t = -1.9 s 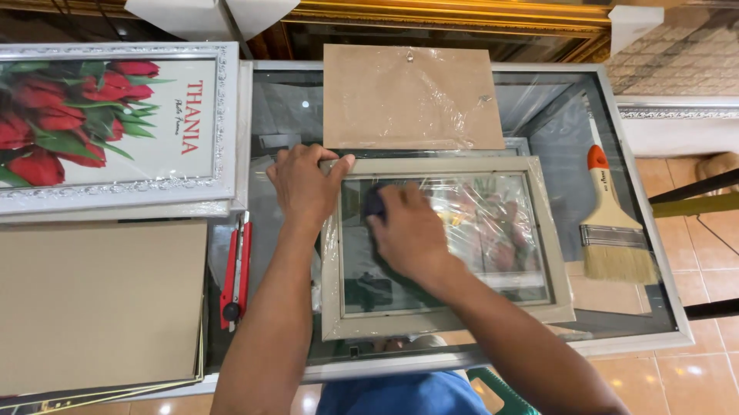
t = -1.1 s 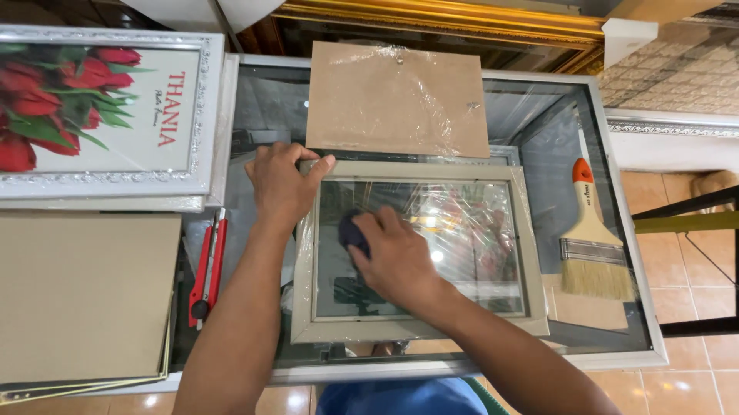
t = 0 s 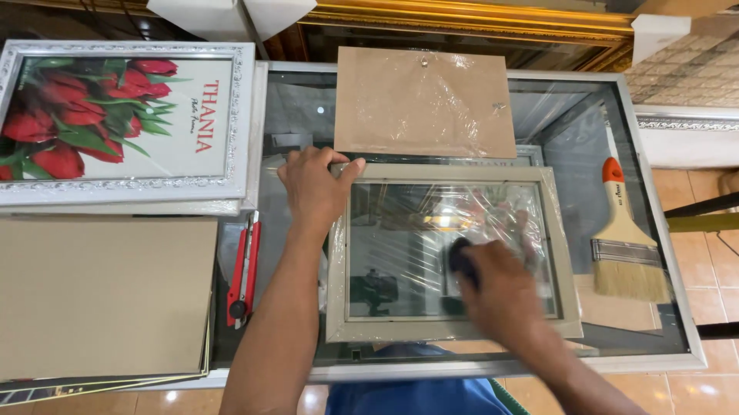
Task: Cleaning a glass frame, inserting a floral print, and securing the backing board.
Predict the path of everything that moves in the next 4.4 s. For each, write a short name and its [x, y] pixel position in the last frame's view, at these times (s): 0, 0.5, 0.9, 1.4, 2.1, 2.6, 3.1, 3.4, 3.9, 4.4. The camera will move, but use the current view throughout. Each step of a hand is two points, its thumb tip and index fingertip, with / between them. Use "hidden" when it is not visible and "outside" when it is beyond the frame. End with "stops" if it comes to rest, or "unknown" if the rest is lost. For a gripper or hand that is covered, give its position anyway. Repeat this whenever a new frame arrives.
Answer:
dark navy cleaning cloth: [463, 261] [395, 200] [524, 206] [428, 292] [472, 255] [529, 246] [367, 218] [536, 217] [364, 219] [452, 215]
left hand: [360, 165]/[346, 169] [358, 162]/[347, 166] [356, 163]/[348, 166] [359, 161]/[348, 165] [362, 162]/[350, 167] [360, 161]/[348, 165] [362, 162]/[348, 165] [364, 161]/[352, 165] [356, 157]/[347, 166] [385, 162]/[380, 154]
right hand: [462, 277]/[465, 256] [406, 212]/[403, 190] [525, 221]/[526, 198] [455, 310]/[419, 297] [466, 264]/[469, 244] [522, 251]/[536, 235] [368, 232]/[379, 209] [529, 222]/[548, 211] [371, 237]/[366, 217] [459, 214]/[460, 191]

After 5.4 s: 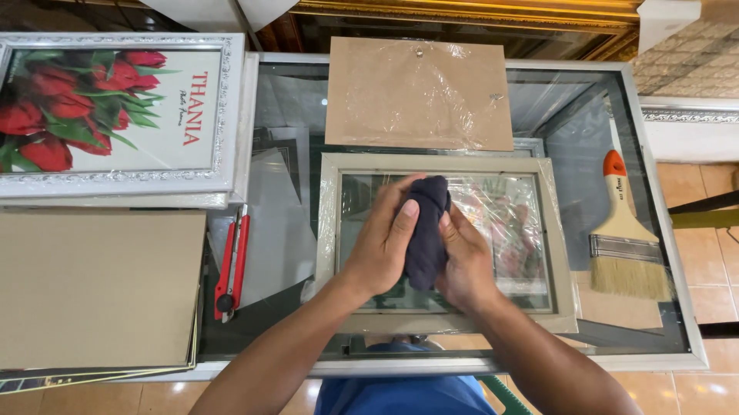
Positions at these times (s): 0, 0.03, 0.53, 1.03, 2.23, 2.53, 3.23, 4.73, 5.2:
dark navy cleaning cloth: [426, 231] [428, 233] [362, 193] [466, 188] [507, 227] [361, 241] [392, 243] [510, 295] [529, 213]
beige picture frame with glass pane: [442, 242] [442, 242] [442, 242] [433, 241] [432, 242] [434, 245] [432, 241] [423, 244] [424, 241]
left hand: [416, 204]/[422, 177] [415, 204]/[429, 176] [349, 182]/[344, 156] [465, 202]/[451, 198] [513, 208]/[490, 203] [362, 220]/[337, 216] [394, 230]/[370, 227] [510, 271]/[513, 274] [515, 217]/[509, 193]
right hand: [450, 207]/[435, 194] [445, 211]/[432, 198] [486, 189]/[492, 160] [543, 164]/[530, 152] [530, 173]/[525, 159] [530, 174]/[526, 161] [530, 172]/[525, 161] [536, 169]/[527, 158] [551, 158]/[528, 155]

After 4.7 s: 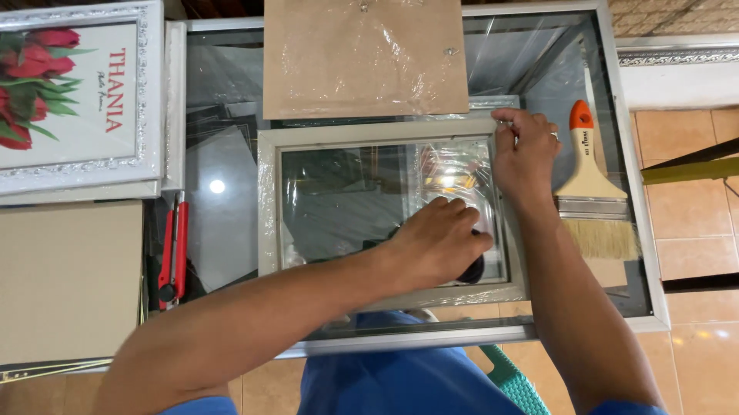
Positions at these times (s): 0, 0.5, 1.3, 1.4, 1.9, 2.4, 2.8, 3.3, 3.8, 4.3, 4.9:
dark navy cleaning cloth: [470, 265] [493, 178] [290, 173] [324, 173] [488, 168] [295, 165] [428, 168] [303, 250] [376, 198] [446, 170] [479, 162]
left hand: [469, 241]/[474, 243] [478, 183]/[471, 159] [284, 160]/[255, 157] [321, 154]/[288, 149] [297, 140]/[283, 122] [283, 143]/[272, 133] [278, 138]/[273, 133] stops
right hand: [502, 131]/[492, 119] [514, 118]/[492, 116] [498, 128]/[491, 121] [479, 140]/[484, 105] [482, 160]/[490, 125] [291, 194]/[291, 165] [418, 177]/[425, 149] [310, 273]/[289, 251] [372, 216]/[379, 182] [434, 184]/[447, 155] [469, 175]/[487, 156]

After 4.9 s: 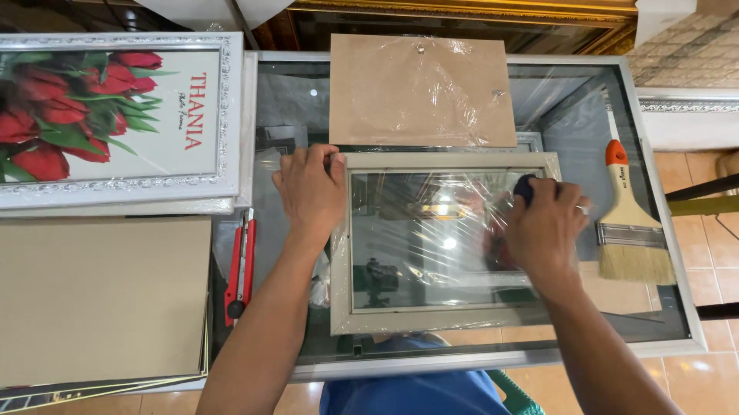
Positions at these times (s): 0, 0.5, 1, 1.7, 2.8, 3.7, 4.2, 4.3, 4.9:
dark navy cleaning cloth: [525, 190] [514, 214] [433, 229] [364, 229] [533, 207] [534, 207] [346, 212] [366, 221] [427, 229]
right hand: [516, 202]/[533, 185] [506, 227]/[521, 206] [429, 249]/[433, 217] [370, 244]/[361, 224] [528, 198]/[518, 182] [528, 212]/[542, 192] [351, 227]/[359, 198] [375, 229]/[383, 200] [423, 238]/[432, 211]

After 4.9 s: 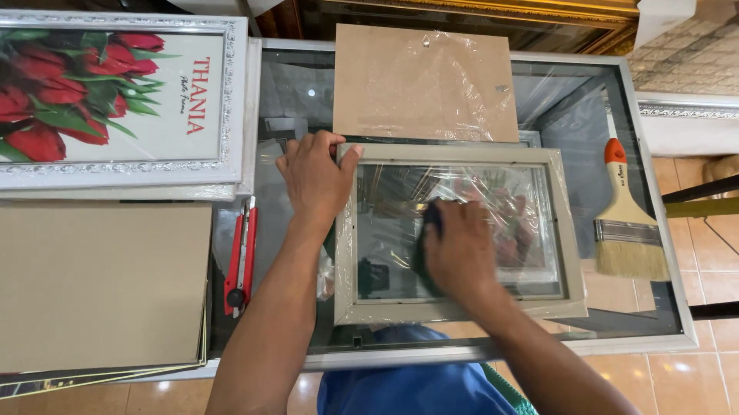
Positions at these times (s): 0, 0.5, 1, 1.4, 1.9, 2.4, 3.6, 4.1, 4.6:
dark navy cleaning cloth: [432, 222] [526, 230] [361, 207] [537, 200] [372, 180] [527, 192] [540, 242] [541, 215] [365, 206]
beige picture frame with glass pane: [457, 233] [454, 235] [456, 235] [454, 234] [457, 234] [453, 234] [447, 244] [453, 232] [451, 237]
right hand: [428, 231]/[437, 204] [516, 240]/[528, 216] [359, 223]/[363, 193] [532, 203]/[541, 184] [368, 194]/[370, 171] [515, 189]/[519, 166] [538, 268]/[526, 229] [531, 236]/[527, 198] [358, 224]/[363, 184]

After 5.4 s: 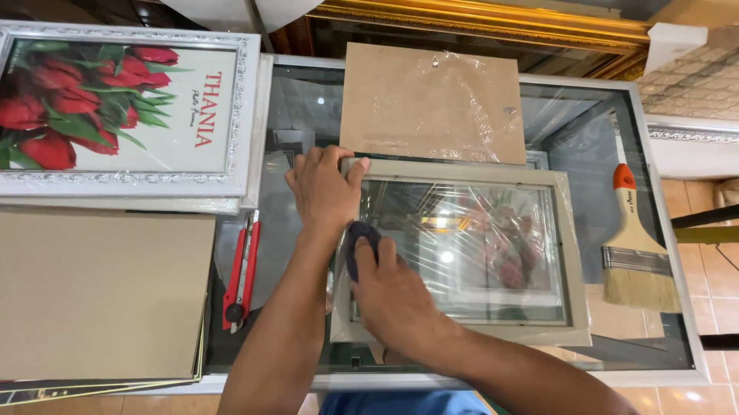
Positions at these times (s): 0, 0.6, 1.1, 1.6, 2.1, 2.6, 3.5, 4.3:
dark navy cleaning cloth: [360, 246] [597, 122] [604, 131] stops
wide paintbrush with orange-tipped handle: [633, 239] [633, 239] [669, 249] [419, 200] [586, 305] [673, 314] [562, 343] [483, 190]
left hand: [365, 163]/[349, 158] [356, 166]/[346, 162] [346, 165]/[341, 161] [339, 181]/[341, 162] [342, 181]/[337, 161] [348, 185]/[335, 160] [344, 189]/[334, 163] [335, 180]/[337, 165]
right hand: [357, 286]/[365, 241] [582, 141]/[613, 102] [642, 209]/[658, 214] [415, 175]/[410, 165] [558, 207]/[560, 200] [682, 273]/[674, 263] [539, 329]/[515, 324] [474, 198]/[458, 179]

